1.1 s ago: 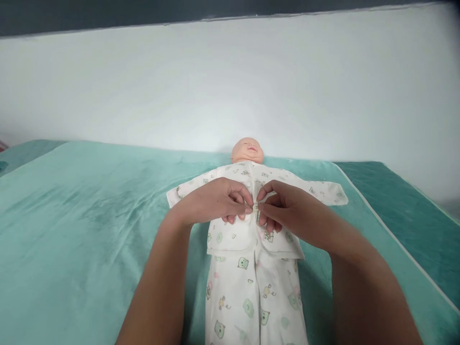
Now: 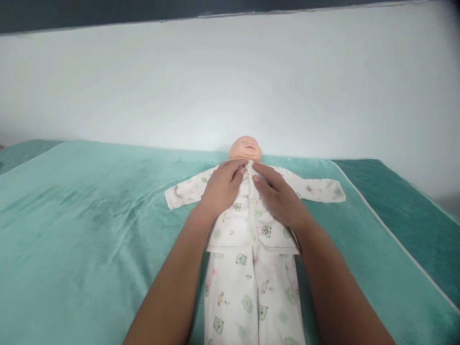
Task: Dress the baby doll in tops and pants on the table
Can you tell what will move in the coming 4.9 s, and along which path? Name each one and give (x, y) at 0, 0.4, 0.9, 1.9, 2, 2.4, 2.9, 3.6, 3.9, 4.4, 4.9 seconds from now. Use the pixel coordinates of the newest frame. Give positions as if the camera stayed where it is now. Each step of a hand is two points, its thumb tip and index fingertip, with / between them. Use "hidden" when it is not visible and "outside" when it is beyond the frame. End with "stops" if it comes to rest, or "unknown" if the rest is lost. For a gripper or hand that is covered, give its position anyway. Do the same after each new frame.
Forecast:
left hand: (243, 170)/(251, 163) (244, 171)/(253, 165) (244, 170)/(253, 165) (244, 170)/(252, 161) (244, 170)/(252, 161) (244, 170)/(253, 161) (243, 170)/(252, 162) (244, 170)/(253, 166) (245, 170)/(252, 164) (245, 170)/(251, 161) (231, 171)/(237, 162)
right hand: (255, 177)/(248, 166) (254, 173)/(241, 168) (256, 176)/(244, 169) (260, 175)/(253, 167) (259, 174)/(253, 167) (259, 174)/(253, 166) (258, 175)/(252, 167) (256, 176)/(249, 167) (256, 175)/(249, 166) (258, 176)/(253, 167) (265, 174)/(260, 166)

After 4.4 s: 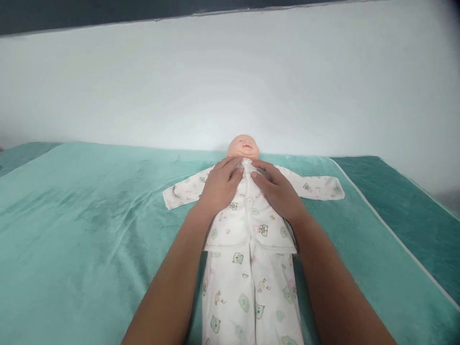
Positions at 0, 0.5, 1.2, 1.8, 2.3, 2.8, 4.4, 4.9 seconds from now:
left hand: (241, 169)/(248, 160) (228, 170)/(234, 161) (171, 204)/(166, 187) (170, 204)/(169, 188) (172, 196)/(172, 186) unknown
right hand: (254, 175)/(250, 165) (262, 173)/(257, 165) (336, 197)/(336, 194) (333, 199)/(334, 188) (331, 201)/(331, 189) (331, 201)/(330, 189) (343, 205)/(344, 192) (336, 202)/(336, 191)

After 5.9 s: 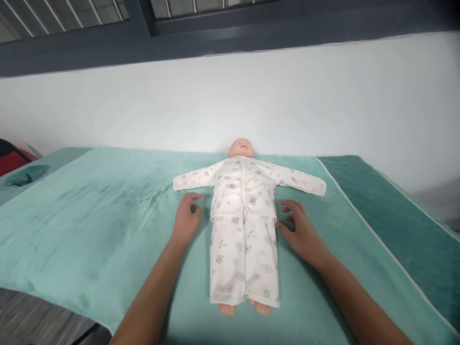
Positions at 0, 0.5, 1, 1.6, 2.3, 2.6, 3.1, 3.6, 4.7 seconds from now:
white printed button-up baby top: (244, 186) (246, 186) (247, 187) (251, 198) stops
white bear-print baby pants: (244, 256) (244, 256) (244, 256) (244, 256) (250, 258) (254, 257) (255, 256) (255, 260) (253, 264)
left hand: (195, 210)/(202, 198) (220, 221)/(216, 210) (215, 218)/(217, 219) (210, 237)/(210, 235) (239, 312)/(250, 308) (277, 327)/(278, 310) (272, 312)/(273, 313) (251, 325)/(269, 326) (238, 325)/(241, 313)
right hand: (280, 223)/(278, 203) (278, 217)/(274, 211) (278, 219)/(275, 214) (282, 251)/(282, 236) (288, 319)/(290, 328) (306, 332)/(313, 344) (301, 329)/(306, 336) (305, 331)/(301, 337) (301, 341)/(301, 327)

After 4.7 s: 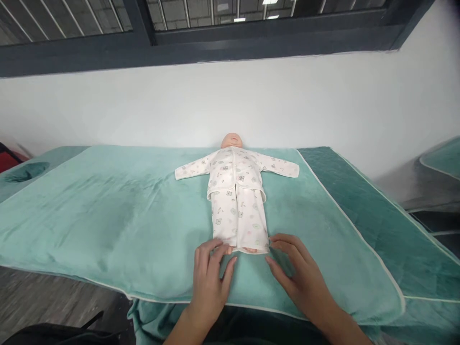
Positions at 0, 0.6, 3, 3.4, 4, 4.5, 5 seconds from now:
white printed button-up baby top: (234, 169) (234, 169) (234, 169) (234, 169) (234, 169) (234, 169) (230, 160)
white baby garment with teal prints: hidden hidden (190, 197) (238, 195) (312, 209) (318, 208) (318, 208)
left hand: (229, 259)/(230, 247) (215, 252)/(220, 250) (190, 197)/(171, 171) (239, 202)/(218, 184) (211, 191)/(211, 186) (220, 155)/(223, 152) (227, 146)/(232, 144)
right hand: (270, 260)/(270, 250) (240, 245)/(234, 247) (206, 223)/(212, 181) (229, 201)/(234, 177) (317, 196)/(321, 195) (296, 173)/(299, 168) (236, 144)/(232, 146)

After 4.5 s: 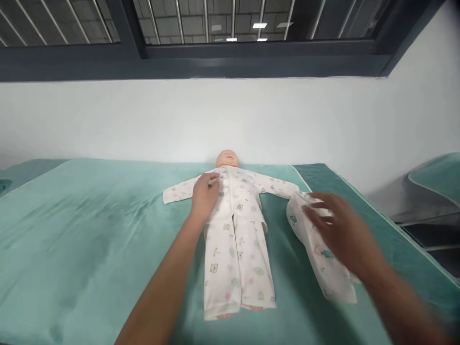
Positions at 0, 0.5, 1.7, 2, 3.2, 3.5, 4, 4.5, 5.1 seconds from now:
left hand: (217, 181)/(221, 177) (225, 168)/(230, 165) (222, 171)/(233, 168) (225, 171)/(230, 169) (229, 176)/(233, 177) (230, 180)/(233, 178) (230, 172)/(234, 179) (229, 181)/(229, 191) (230, 190)/(228, 194)
right hand: (306, 209)/(307, 199) (234, 166)/(230, 167) (232, 171)/(228, 163) (235, 168)/(232, 166) (234, 187)/(228, 177) (235, 186)/(233, 179) (239, 182)/(237, 180) (243, 179)/(241, 188) (234, 190)/(232, 194)

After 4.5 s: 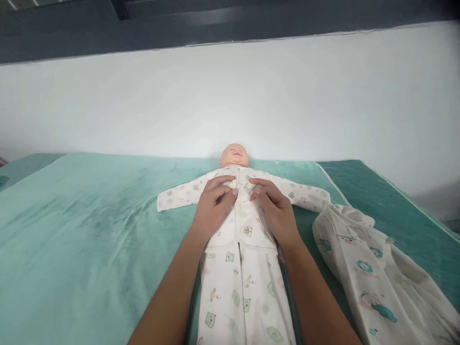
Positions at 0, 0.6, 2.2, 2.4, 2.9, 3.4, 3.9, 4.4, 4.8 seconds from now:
white printed button-up baby top: (238, 208) (237, 210) (276, 204) (263, 193) (270, 211) (274, 205) (277, 217) (278, 215) (276, 189)
left hand: (237, 191)/(236, 205) (237, 205)/(234, 209) (185, 178)/(186, 185) (206, 182)/(205, 180) (199, 181)/(199, 188) (181, 188)/(182, 188) (205, 185)/(211, 175) (192, 184)/(196, 178) (193, 184)/(197, 184)
right hand: (256, 190)/(253, 202) (243, 205)/(241, 210) (285, 184)/(286, 188) (262, 189)/(266, 183) (255, 176)/(256, 175) (276, 175)/(272, 169) (257, 172)/(253, 171) (250, 167)/(246, 168) (200, 191)/(197, 185)

